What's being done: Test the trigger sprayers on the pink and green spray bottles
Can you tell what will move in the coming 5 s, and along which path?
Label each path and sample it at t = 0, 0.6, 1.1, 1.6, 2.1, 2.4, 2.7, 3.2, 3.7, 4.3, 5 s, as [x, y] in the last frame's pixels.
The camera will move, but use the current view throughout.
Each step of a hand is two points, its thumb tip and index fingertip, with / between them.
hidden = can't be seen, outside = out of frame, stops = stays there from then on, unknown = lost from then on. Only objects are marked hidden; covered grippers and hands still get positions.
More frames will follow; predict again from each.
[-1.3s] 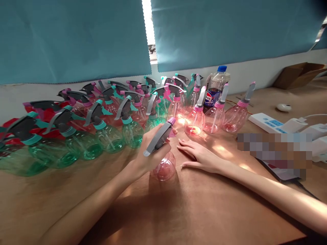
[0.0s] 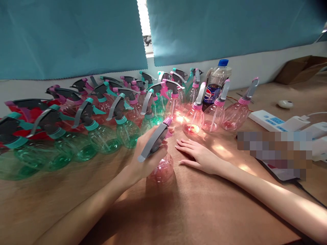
left hand: [166, 146]/[167, 142] [167, 146]/[168, 141] [168, 145]/[169, 141] [164, 148]/[161, 148] [164, 147]/[163, 148] [166, 147]/[161, 147] [168, 147]/[168, 142] [168, 145]/[169, 141] [169, 145]/[169, 141] [169, 147]/[169, 141] [166, 147]/[159, 147]

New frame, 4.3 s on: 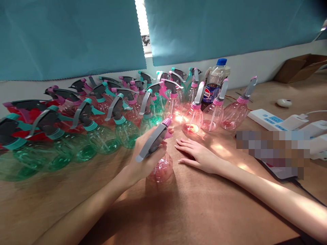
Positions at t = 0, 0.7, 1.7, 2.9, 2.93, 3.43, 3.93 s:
left hand: [167, 147]/[167, 141] [164, 147]/[158, 147] [165, 148]/[167, 138] [164, 148]/[166, 142] [164, 148]/[165, 142] [164, 147]/[163, 148] [165, 150]/[168, 142]

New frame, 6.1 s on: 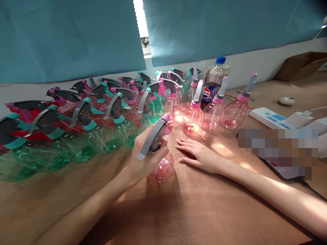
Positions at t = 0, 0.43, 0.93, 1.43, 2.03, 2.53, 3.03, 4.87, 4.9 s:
pink spray bottle with grey trigger head: [161, 158] [165, 157] [165, 159] [165, 160] [166, 164] [180, 154] [180, 132] [177, 118] [177, 118]
left hand: [165, 144]/[162, 142] [167, 142]/[163, 140] [165, 143]/[163, 144] [166, 144]/[170, 136] [167, 144]/[169, 135] [190, 135]/[182, 117] [170, 156]/[164, 132] [195, 157]/[193, 145] [195, 158]/[194, 146]
right hand: [180, 161]/[174, 148] [180, 161]/[174, 148] [180, 161]/[175, 148] [180, 161]/[174, 148] [180, 167]/[175, 150] [176, 171]/[175, 138] [175, 145]/[180, 120] unknown

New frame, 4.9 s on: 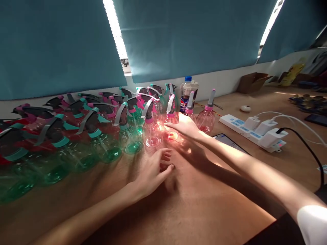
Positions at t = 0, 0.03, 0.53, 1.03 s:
pink spray bottle with grey trigger head: [172, 126] [172, 126] [176, 134] [176, 165]
left hand: [173, 165]/[172, 154] [173, 166]/[172, 155] [170, 159]/[169, 158] [185, 154]/[176, 131]

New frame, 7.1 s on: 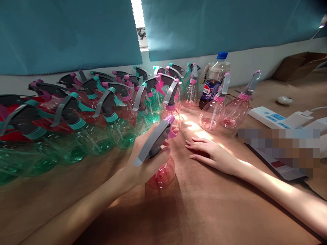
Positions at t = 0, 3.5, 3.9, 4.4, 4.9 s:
left hand: [169, 149]/[169, 141] [168, 149]/[168, 144] [167, 151]/[164, 146] [167, 149]/[161, 146] unknown

